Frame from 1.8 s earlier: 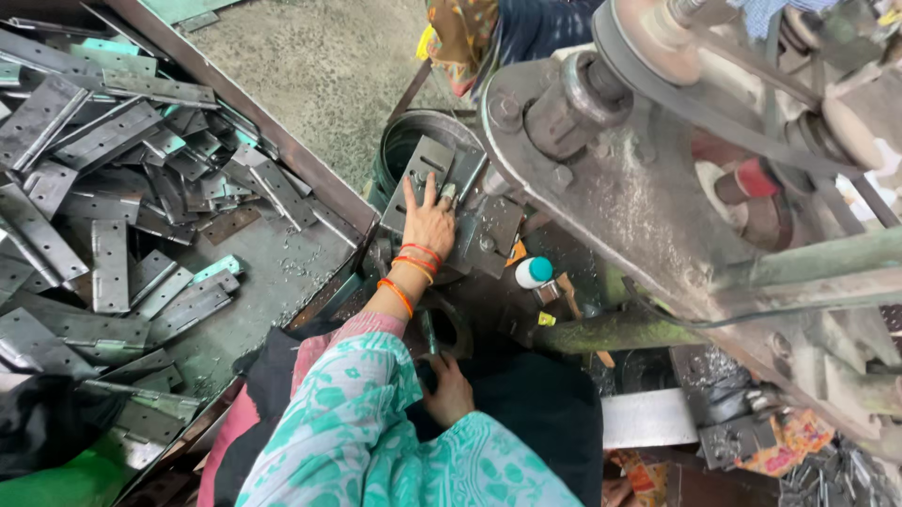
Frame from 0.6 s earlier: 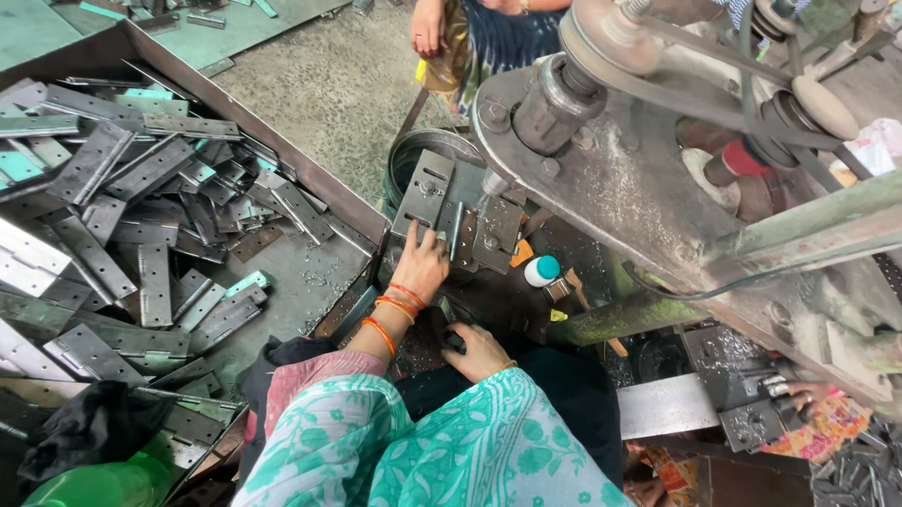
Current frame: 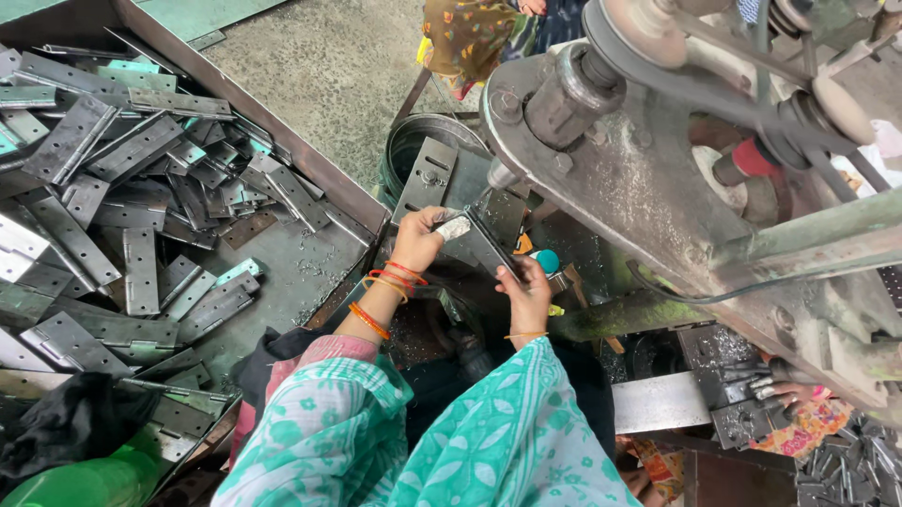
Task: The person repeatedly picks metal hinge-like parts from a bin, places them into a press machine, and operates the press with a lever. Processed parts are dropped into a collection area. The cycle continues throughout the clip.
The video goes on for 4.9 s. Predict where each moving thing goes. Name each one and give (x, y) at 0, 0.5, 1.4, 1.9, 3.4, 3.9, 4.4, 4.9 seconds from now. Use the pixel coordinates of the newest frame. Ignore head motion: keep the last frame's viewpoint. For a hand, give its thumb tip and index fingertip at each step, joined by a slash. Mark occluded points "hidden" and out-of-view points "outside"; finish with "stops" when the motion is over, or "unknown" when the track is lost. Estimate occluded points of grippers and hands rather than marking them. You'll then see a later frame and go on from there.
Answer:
press lever with black grip: (451, 310) (451, 310) (444, 330) (443, 330) (447, 329) (441, 300) stops
steel hinge: (486, 245) (460, 232) (462, 215) (464, 199) (473, 175) stops
left hand: (450, 229)/(460, 212) (431, 244)/(442, 220) (440, 254)/(441, 243) (452, 235)/(448, 230) (464, 219)/(459, 204) (411, 213)/(409, 189) (237, 309)/(235, 298) (275, 301)/(285, 276)
right hand: (501, 269)/(512, 256) (451, 276)/(451, 254) (433, 382)/(441, 350) (434, 374)/(441, 344) (437, 377)/(441, 346) (450, 349)/(452, 324) stops

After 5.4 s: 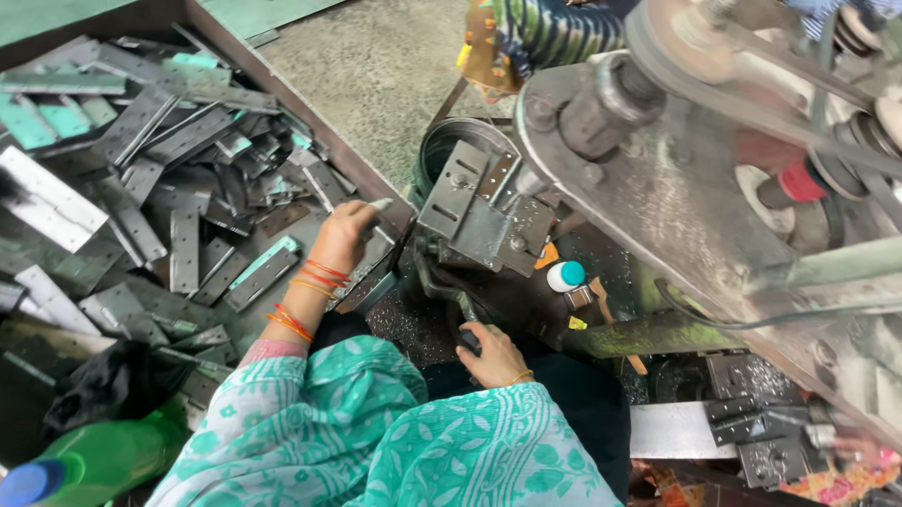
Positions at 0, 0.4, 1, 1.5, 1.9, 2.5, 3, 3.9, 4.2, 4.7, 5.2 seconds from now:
press lever with black grip: (464, 301) (469, 313) (465, 309) (461, 325) (467, 317) (463, 314) (464, 324) (464, 315) (466, 305) stops
steel hinge: (361, 225) (506, 236) (498, 229) (490, 207) (488, 206) (488, 198) (495, 191) (497, 181) (492, 213) (484, 237) (495, 258)
left hand: (363, 232)/(381, 208) (490, 296)/(514, 288) (466, 253)/(461, 246) (468, 252)/(464, 244) (475, 243)/(470, 238) (479, 237)/(477, 232) (481, 238)/(482, 220) (485, 223)/(480, 212) (473, 252)/(461, 252) (456, 264)/(456, 252) (468, 235)/(477, 220)
right hand: (460, 349)/(465, 327) (460, 349)/(466, 325) (460, 352)/(468, 326) (446, 375)/(453, 347) (461, 362)/(469, 335) (461, 360)/(466, 334) (452, 372)/(458, 342) (462, 360)/(497, 306) (475, 328)/(499, 284) (475, 329)/(499, 289) (512, 292)/(526, 273)

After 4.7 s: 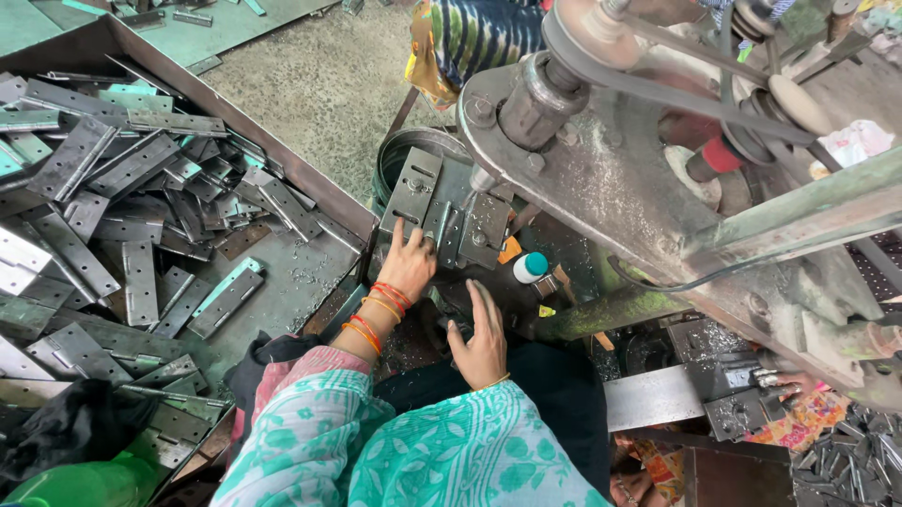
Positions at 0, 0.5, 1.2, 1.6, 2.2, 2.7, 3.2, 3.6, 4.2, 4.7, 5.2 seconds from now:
steel hinge: (447, 231) (464, 253) (452, 228) (463, 223) (466, 215) (451, 213) (452, 221) (446, 221) (454, 223) (454, 230) (452, 231)
left hand: (426, 264)/(425, 253) (435, 235)/(442, 220) (443, 270)/(438, 239) (446, 264)/(449, 241) (459, 263)/(466, 242) (452, 265)/(457, 242) (426, 233)/(425, 218) (425, 237)/(427, 220) (425, 239)/(429, 221) (434, 279)/(434, 248) (429, 266)/(430, 252)
right hand: (451, 322)/(469, 281) (484, 285)/(495, 265) (464, 268)/(465, 251) (450, 324)/(459, 296) (451, 319)/(457, 299) (445, 318)/(451, 301) (452, 254)/(467, 242) (441, 254)/(457, 242) (453, 254)/(459, 233) (456, 264)/(459, 255) (456, 280)/(456, 271)

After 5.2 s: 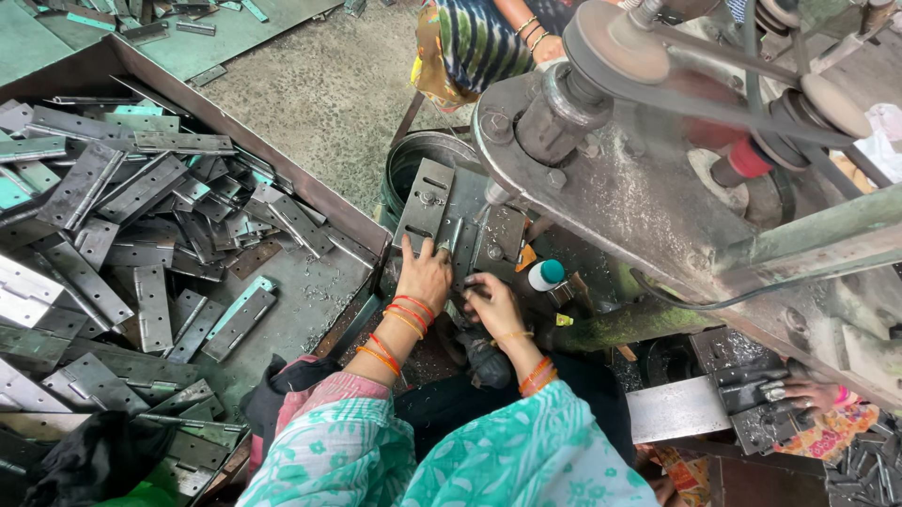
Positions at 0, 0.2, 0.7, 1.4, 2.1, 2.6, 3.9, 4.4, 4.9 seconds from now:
press lever with black grip: (457, 314) (452, 314) (447, 335) (452, 320) (448, 321) (450, 341) (449, 343) (456, 325) (445, 316)
steel hinge: (461, 245) (458, 237) (455, 231) (456, 225) (458, 219) (459, 215) (462, 191) stops
left hand: (438, 282)/(439, 268) (441, 267)/(442, 254) (441, 268)/(442, 254) (446, 256)/(441, 248) (451, 249)/(443, 242) (452, 252)/(447, 245) (458, 236)/(454, 219) (427, 228)/(422, 205) (256, 327)/(254, 308)
right hand: (466, 296)/(466, 286) (461, 338)/(466, 312) (450, 387)/(465, 344) (458, 355)/(474, 349) (456, 360)/(462, 333) (444, 396)/(459, 353) (444, 396)/(447, 362) (456, 376)/(457, 343) (456, 366)/(458, 341)

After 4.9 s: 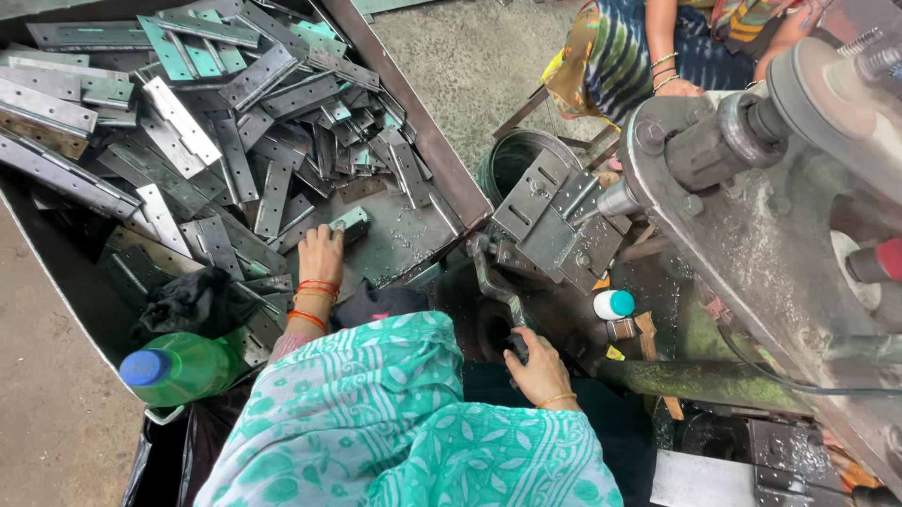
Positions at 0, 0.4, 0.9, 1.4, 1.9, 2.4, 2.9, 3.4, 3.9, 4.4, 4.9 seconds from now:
press lever with black grip: (512, 303) (513, 304) (516, 315) (511, 315) (516, 317) (500, 330) (503, 329) (517, 310) (500, 329) (511, 308) (509, 313)
steel hinge: (338, 232) (369, 230) (572, 244) (575, 226) (581, 215) (577, 210) (580, 203) (588, 197) (589, 185) (586, 207) (580, 225)
left hand: (334, 246)/(338, 228) (363, 235)/(355, 209) (513, 292)/(532, 254) (531, 276)/(550, 240) (537, 247)/(536, 233) (538, 242)/(539, 228) (547, 239)/(545, 230) (549, 237)/(552, 220) (551, 228)/(554, 209) (535, 251)/(530, 241) (534, 246)/(540, 228)
right hand: (506, 352)/(516, 330) (502, 353)/(511, 328) (499, 353)/(510, 326) (495, 364)/(505, 336) (497, 361)/(508, 336) (475, 375)/(487, 350) (486, 369)/(499, 345) (506, 354)/(515, 331) (477, 373)/(488, 348) (500, 352)/(507, 330) (495, 357)/(505, 335)

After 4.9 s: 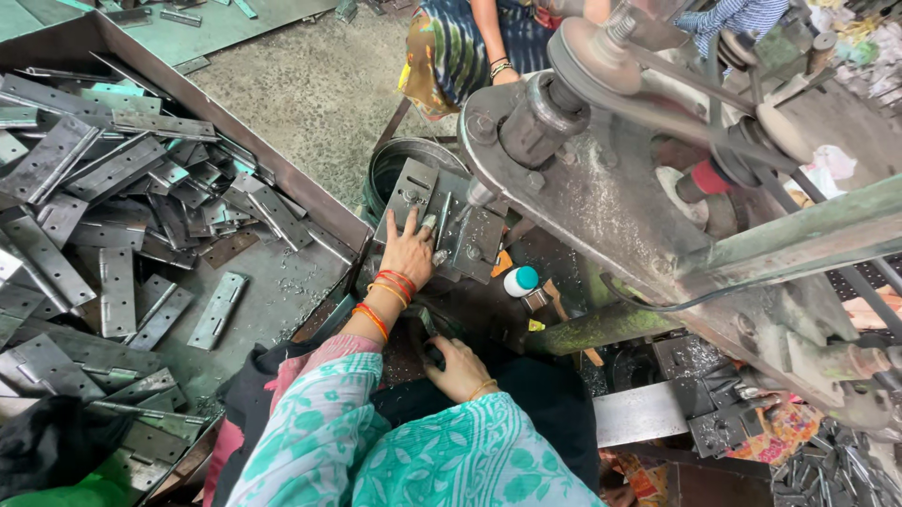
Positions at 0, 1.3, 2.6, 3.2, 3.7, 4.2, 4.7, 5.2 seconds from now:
press lever with black grip: (427, 320) (435, 319) (436, 317) (432, 334) (428, 342) (432, 320) (433, 331) (426, 305)
steel hinge: (445, 221) (483, 249) (450, 221) (451, 213) (452, 200) (452, 188) stops
left hand: (431, 248)/(432, 229) (436, 239)/(437, 220) (434, 253)/(431, 247) (435, 250)/(435, 240) (444, 238)/(443, 226) (446, 237)/(440, 225) (437, 227)/(431, 202) (240, 308)/(231, 290)
right hand: (427, 366)/(431, 341) (500, 266)/(508, 259) (433, 367)/(436, 339) (426, 384)/(430, 354) (418, 390)/(424, 363) (436, 367)/(439, 342) (428, 377)/(430, 351) (434, 347)/(436, 327)

